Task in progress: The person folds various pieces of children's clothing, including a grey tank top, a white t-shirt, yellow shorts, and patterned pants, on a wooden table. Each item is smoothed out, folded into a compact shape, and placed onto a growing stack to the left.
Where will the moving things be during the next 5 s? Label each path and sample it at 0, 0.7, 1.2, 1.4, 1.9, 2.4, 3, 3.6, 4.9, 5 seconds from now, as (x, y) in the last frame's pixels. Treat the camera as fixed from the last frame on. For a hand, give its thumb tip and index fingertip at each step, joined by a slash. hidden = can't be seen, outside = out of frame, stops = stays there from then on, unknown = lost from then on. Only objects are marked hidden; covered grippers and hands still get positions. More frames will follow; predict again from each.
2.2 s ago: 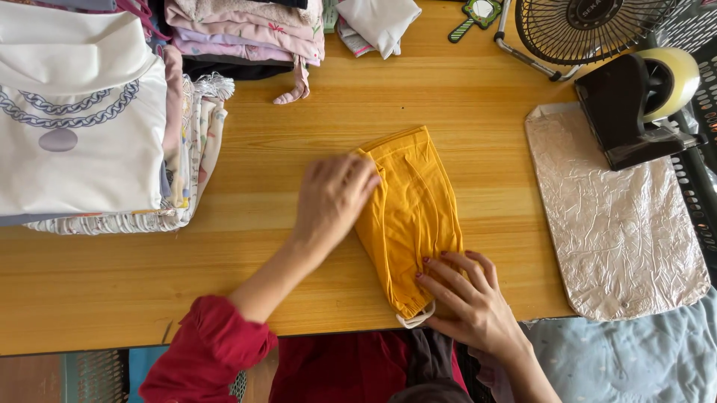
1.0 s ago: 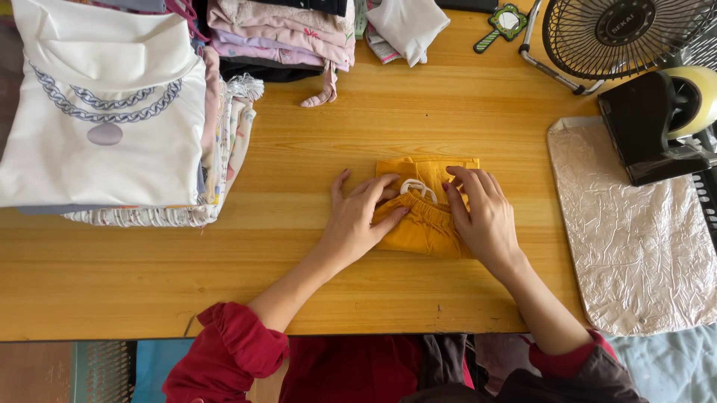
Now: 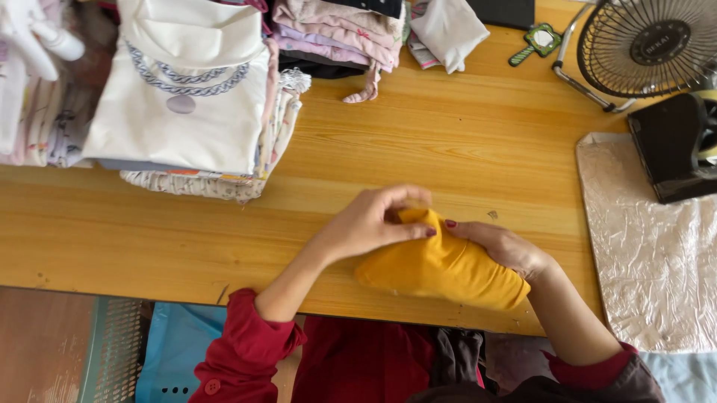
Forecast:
yellow drawstring shorts: (440, 269) (181, 70) (175, 83) (193, 106) (191, 81) (193, 62) (369, 88) (459, 160) (458, 209) (455, 212)
left hand: (422, 231)/(426, 185) (116, 114)/(96, 109) (112, 129)/(67, 95) (98, 107)/(108, 111) (126, 78)/(91, 60) (185, 135)/(196, 78) (320, 114)/(331, 81) (423, 192)/(403, 157) (408, 164)/(424, 143) (397, 210)/(429, 191)
right hand: (464, 226)/(444, 229) (475, 211)/(431, 231) (470, 214)/(433, 231) (466, 214)/(431, 230) (465, 220)/(431, 232) (463, 221)/(429, 232) (487, 189)/(448, 178) (511, 211)/(512, 190) (493, 276)/(474, 255) (507, 267)/(486, 241)

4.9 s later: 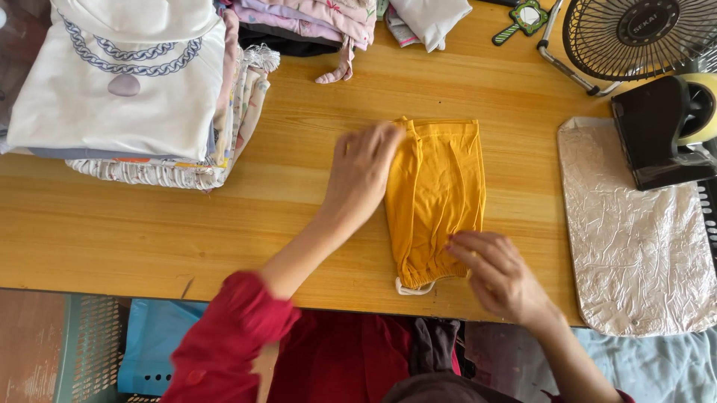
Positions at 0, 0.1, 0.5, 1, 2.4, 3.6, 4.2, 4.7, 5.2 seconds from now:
yellow drawstring shorts: (436, 199) (433, 202) (432, 183) (433, 175) (131, 56) (141, 55) hidden hidden hidden
light blue raindrop-print cloth: (658, 367) (658, 367) (658, 367) (658, 367) (658, 367) (658, 367) (658, 367) (658, 367) outside
left hand: (385, 152)/(399, 130) (373, 201)/(406, 181) (397, 236)/(406, 220) (400, 193)/(389, 201) (77, 110)/(23, 84) (205, 101)/(146, 40) (507, 316)/(503, 258) (530, 322)/(531, 300) (550, 345)/(538, 345)
right hand: (472, 268)/(452, 247) (486, 258)/(465, 232) (480, 238)/(473, 227) (425, 222)/(438, 172) (444, 201)/(399, 212) (461, 225)/(457, 195) (520, 320)/(536, 286) outside outside

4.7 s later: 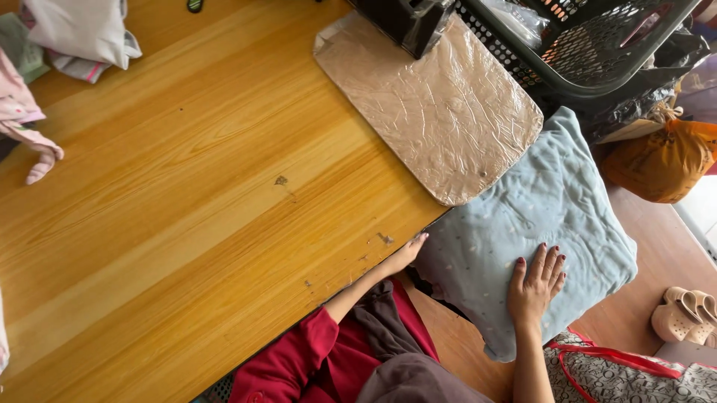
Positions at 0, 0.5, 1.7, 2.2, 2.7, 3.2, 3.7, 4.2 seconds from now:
light blue raindrop-print cloth: (536, 229) (547, 220) hidden hidden outside (169, 306) (123, 309) (111, 317)
left hand: (426, 235)/(417, 216) (448, 243)/(442, 249) (253, 363)/(260, 351) unknown

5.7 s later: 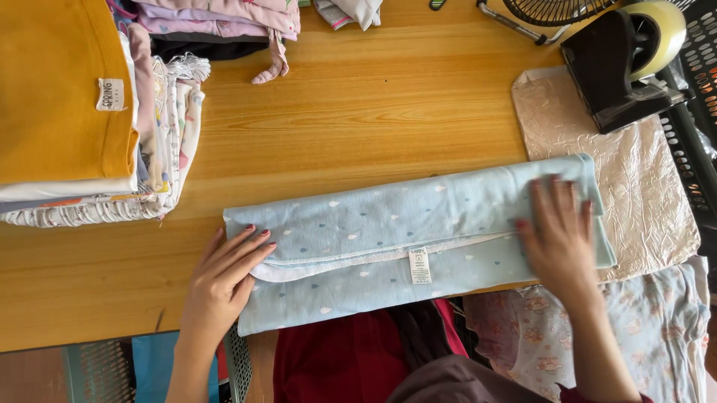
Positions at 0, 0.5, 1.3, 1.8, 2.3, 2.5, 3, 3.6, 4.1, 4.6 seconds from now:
light blue raindrop-print cloth: (414, 241) (414, 205) (412, 205) (412, 206) (411, 196) (410, 208) (460, 209) (451, 215) (444, 218) (473, 200)
left hand: (253, 265)/(272, 244) (304, 269)/(305, 235) (326, 257)/(329, 244) (296, 264)/(308, 248) (275, 236)/(259, 209) (267, 248)/(251, 242) (386, 243)/(369, 225) (369, 272)/(352, 235) (341, 297)/(362, 260) (415, 232)/(410, 210)
right hand: (534, 217)/(552, 177) (426, 173)/(419, 153) (545, 95)/(561, 94) (567, 134)/(565, 132) (351, 320)/(342, 225) (342, 302)/(307, 260) (465, 273)/(434, 256) (459, 307)/(437, 291) (439, 290)/(435, 270) (525, 219)/(519, 204)

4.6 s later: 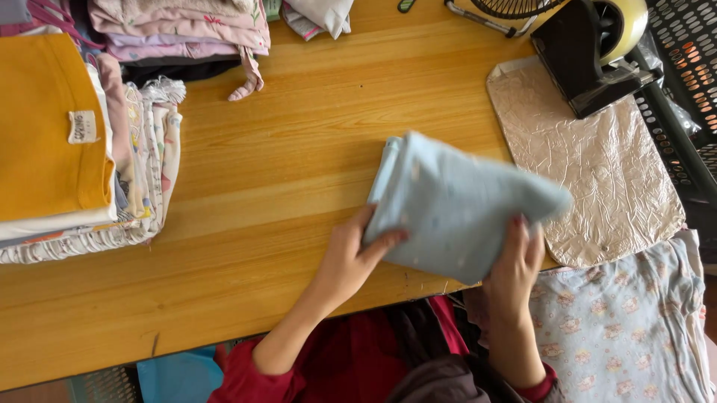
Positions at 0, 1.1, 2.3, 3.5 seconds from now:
light blue raindrop-print cloth: (459, 207) (347, 200) (33, 122) (33, 122)
left hand: (404, 244)/(398, 222) (293, 205)/(282, 179) (196, 202)/(129, 158) (504, 296)/(486, 269)
right hand: (512, 221)/(506, 206) (407, 214)/(404, 197) (389, 246)/(388, 209) (598, 328)/(628, 320)

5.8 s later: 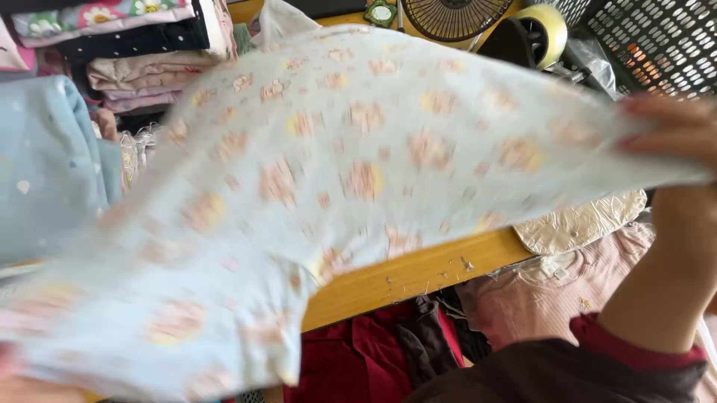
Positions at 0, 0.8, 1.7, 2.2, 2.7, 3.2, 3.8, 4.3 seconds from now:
pale blue cartoon-print t-shirt with pink collar: (325, 179) (373, 208) (364, 202) (357, 221) (355, 223) (355, 223) (340, 220) (339, 223)
left hand: (45, 345)/(43, 331) (237, 321)/(253, 306) (254, 287)/(230, 272) (235, 311)/(202, 293) (305, 288)/(267, 255) (245, 317)/(210, 292) (221, 332)/(191, 318) (218, 337)/(188, 319)
right hand: (645, 173)/(605, 167) (554, 220)/(543, 216) (521, 191)/(523, 191) (493, 218)/(512, 204) (405, 253)/(419, 208) (392, 217)/(381, 187) (225, 239)/(194, 239) (230, 226)/(209, 223)

